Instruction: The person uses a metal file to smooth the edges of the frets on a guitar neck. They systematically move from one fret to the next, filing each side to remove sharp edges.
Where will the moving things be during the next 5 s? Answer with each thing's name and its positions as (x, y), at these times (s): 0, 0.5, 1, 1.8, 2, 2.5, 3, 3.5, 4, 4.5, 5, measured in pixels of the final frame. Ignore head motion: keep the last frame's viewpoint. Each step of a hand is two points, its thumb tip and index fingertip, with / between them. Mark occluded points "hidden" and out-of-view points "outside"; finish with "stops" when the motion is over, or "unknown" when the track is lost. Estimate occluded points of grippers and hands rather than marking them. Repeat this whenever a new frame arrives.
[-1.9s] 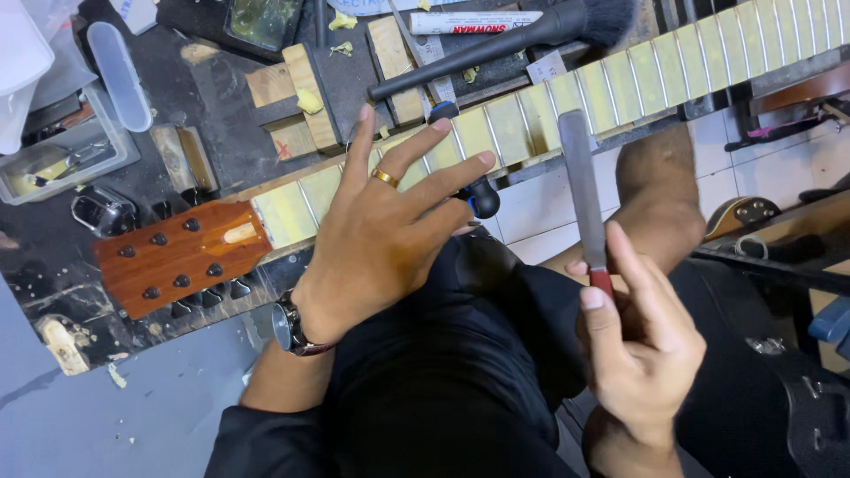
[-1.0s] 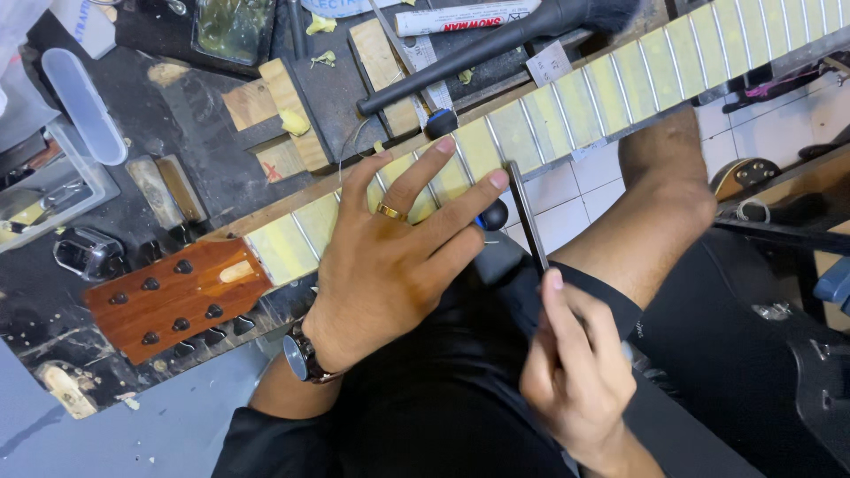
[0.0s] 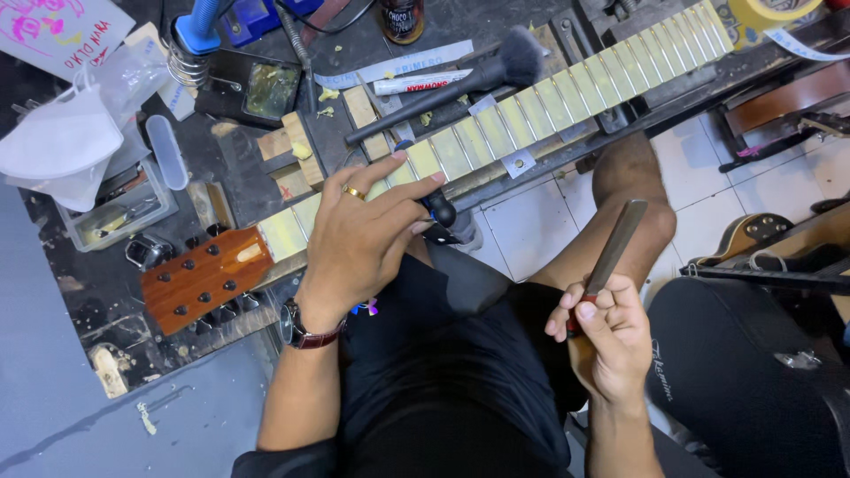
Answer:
metal file with red handle: (604, 266) (622, 283) (603, 232) (577, 189) (552, 160) (529, 162) (509, 183) (497, 192) (496, 186) stops
small thin metal straightedge: hidden hidden hidden (465, 190) (458, 160) (452, 160) (449, 161) stops
left hand: (416, 211)/(416, 227) (423, 216)/(423, 228) (426, 202)/(430, 220) (423, 186)/(434, 185) (411, 165)/(425, 158) (412, 164)/(425, 171) (420, 170)/(423, 167) (416, 172)/(422, 165) (420, 168)/(428, 162) stops
right hand: (583, 304)/(587, 288) (604, 325)/(606, 305) (578, 280)/(585, 260) (498, 183)/(500, 182) (480, 155)/(487, 146) (483, 150)/(481, 143) (484, 151)/(479, 139) (489, 152)/(473, 142) (490, 145)/(463, 140) stops

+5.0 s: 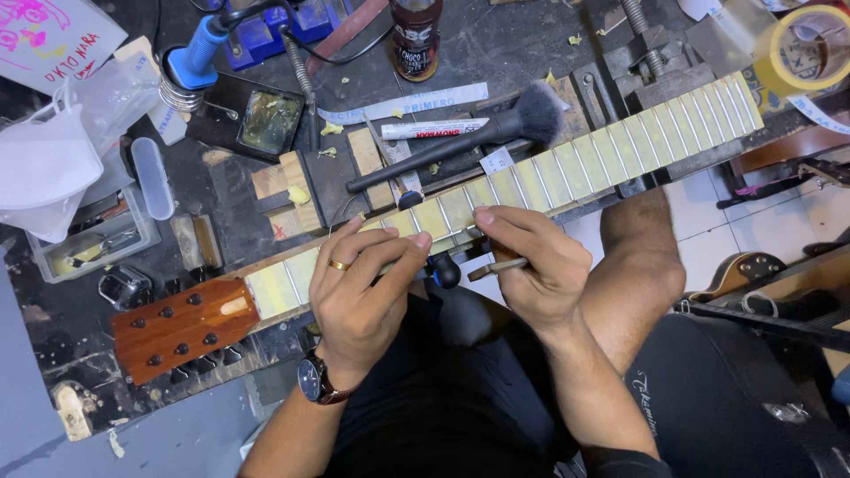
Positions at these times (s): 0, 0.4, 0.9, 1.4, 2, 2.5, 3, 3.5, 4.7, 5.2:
metal file with red handle: (505, 266) (505, 267) (520, 263) (521, 271) (523, 275) (527, 280) (533, 300) (520, 295) (499, 299) (473, 267)
small thin metal straightedge: (452, 235) (453, 237) (455, 235) (457, 236) (458, 239) (461, 244) (447, 293) hidden hidden hidden
left hand: (420, 246)/(432, 242) (421, 247)/(432, 243) (417, 246)/(429, 242) (421, 250)/(434, 242) (422, 252)/(435, 244) (422, 254)/(436, 249) (418, 280)/(414, 293) (428, 275)/(417, 290) (421, 271)/(419, 292) (425, 267)/(419, 286)
right hand: (498, 223)/(474, 219) (499, 225)/(476, 223) (491, 218)/(481, 220) (492, 218)/(481, 223) (490, 218)/(481, 221) (494, 221)/(482, 229) (532, 354)/(552, 290) (530, 350)/(535, 307) (509, 345)/(516, 305) (504, 328)/(484, 288)

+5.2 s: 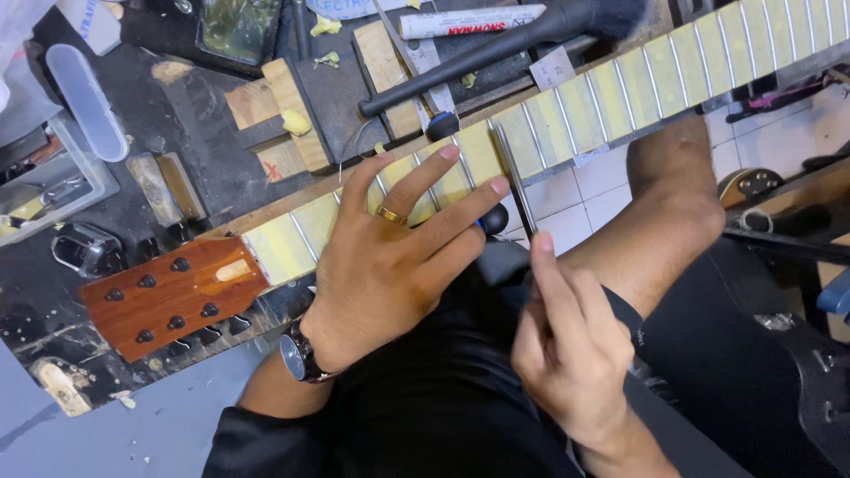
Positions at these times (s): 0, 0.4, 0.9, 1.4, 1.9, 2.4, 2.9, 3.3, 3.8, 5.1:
metal file with red handle: (525, 212) (513, 174) (566, 219) (526, 221) (578, 192) (681, 202) (643, 222) (636, 227) (635, 237) (641, 236)
small thin metal straightedge: hidden hidden (500, 239) (501, 240) (502, 242) (531, 193) (524, 183) stops
left hand: (472, 218)/(464, 242) (465, 215)/(458, 238) (469, 222)/(467, 239) (480, 230)/(464, 247) (462, 228)/(462, 247) (491, 200)/(493, 203) (479, 193)/(490, 195) (486, 195)/(486, 201) (493, 201)/(489, 203) (490, 201)/(491, 206)
right hand: (561, 283)/(543, 240) (548, 256)/(534, 206) (575, 281)/(584, 238) (554, 289)/(541, 248) (585, 265)/(588, 238) (563, 174)/(579, 172) (575, 170)/(565, 167) (573, 182)/(561, 173) (568, 173)/(566, 180) (568, 171)/(564, 179)

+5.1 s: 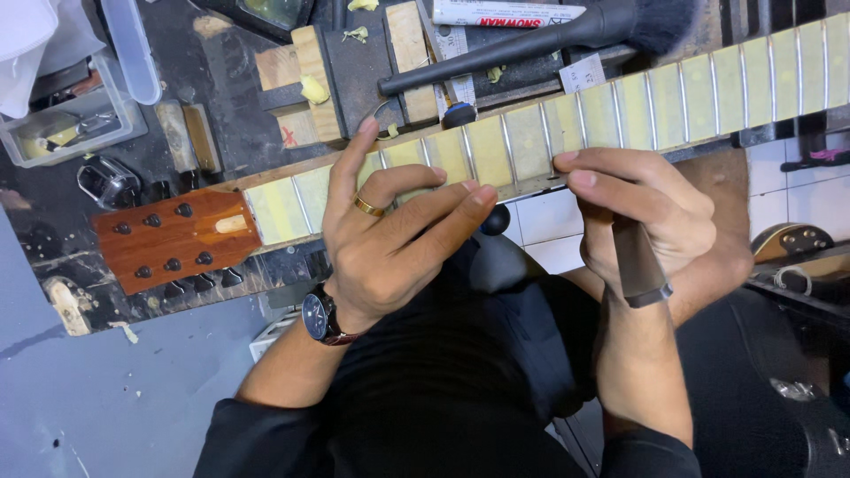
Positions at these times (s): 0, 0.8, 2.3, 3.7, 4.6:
metal file with red handle: (639, 259) (641, 253) (541, 243) (727, 244) (646, 250)
small thin metal straightedge: (529, 182) (522, 192) (488, 222) (513, 208) (530, 175)
left hand: (488, 196)/(486, 200) (482, 196)/(487, 178) (478, 209)/(452, 230) (462, 198)/(467, 208) (492, 192)/(490, 193)
right hand: (575, 179)/(570, 187) (573, 197)/(566, 183) (540, 296)/(555, 260) (620, 235)/(663, 246) (571, 171)/(568, 182)

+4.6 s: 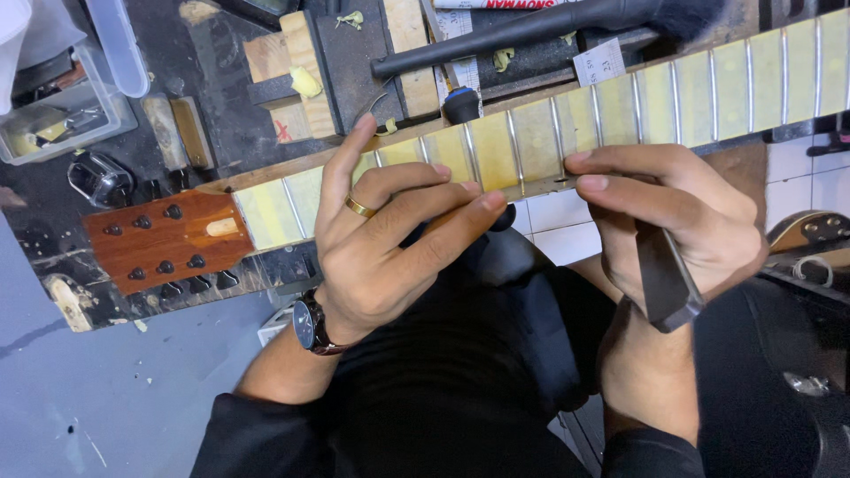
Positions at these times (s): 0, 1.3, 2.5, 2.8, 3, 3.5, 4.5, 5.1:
metal file with red handle: (663, 270) (651, 259) (604, 207) (599, 188) (597, 186) (579, 178) (573, 170) (558, 155)
small thin metal straightedge: (537, 185) (536, 181) (532, 170) (526, 162) (523, 160) (504, 160) hidden hidden
left hand: (495, 202)/(492, 206) (500, 194)/(490, 200) (485, 181)/(494, 179) (457, 177)/(489, 167) (456, 167)/(489, 166) (458, 162)/(486, 162) (454, 169)/(477, 150) (462, 159)/(474, 154)
right hand: (582, 179)/(578, 191) (587, 190)/(583, 180) (612, 177)/(587, 157) (614, 165)/(585, 151) (614, 207)/(586, 140) (610, 153)/(583, 137) (606, 159)/(578, 132) (577, 133)/(573, 128)

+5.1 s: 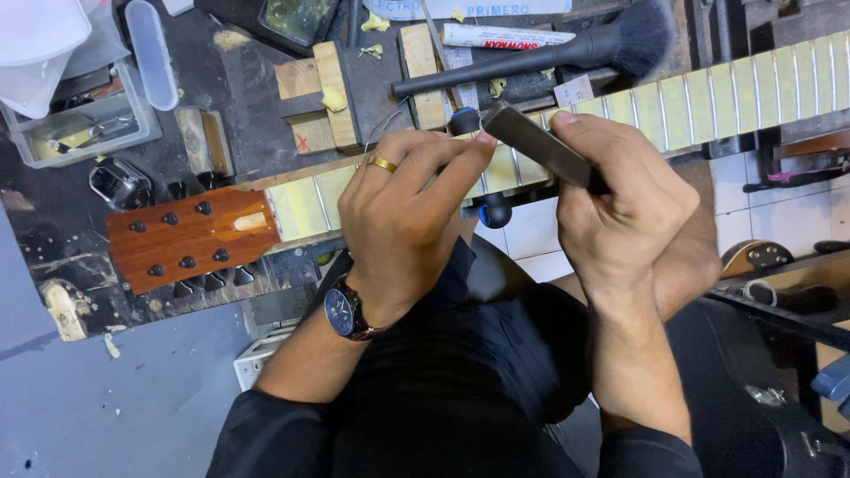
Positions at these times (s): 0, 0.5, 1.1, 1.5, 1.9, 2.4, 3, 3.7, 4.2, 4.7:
metal file with red handle: (549, 150) (542, 136) (540, 118) (506, 122) (501, 123) (498, 147) (495, 178) (514, 207) (533, 224) (535, 231)
small thin metal straightedge: hidden hidden hidden hidden hidden hidden (488, 150) (485, 172) (488, 185) (490, 194)
left hand: (472, 151)/(484, 145) (461, 140)/(485, 129) (450, 125)/(488, 115) (414, 143)/(447, 131) (434, 140)/(440, 144) (411, 149)/(445, 143) (421, 162)/(444, 170) (415, 184)/(454, 173) (415, 198)/(455, 188) (413, 208)/(455, 199)
right hand: (563, 133)/(560, 127) (562, 124)/(556, 117) (574, 116)/(558, 104) (554, 154)/(516, 111) (538, 135)/(513, 112) (527, 136)/(512, 122) (534, 141)/(506, 140) (555, 181)/(522, 162) (563, 195)/(532, 171) (560, 202)/(533, 175)

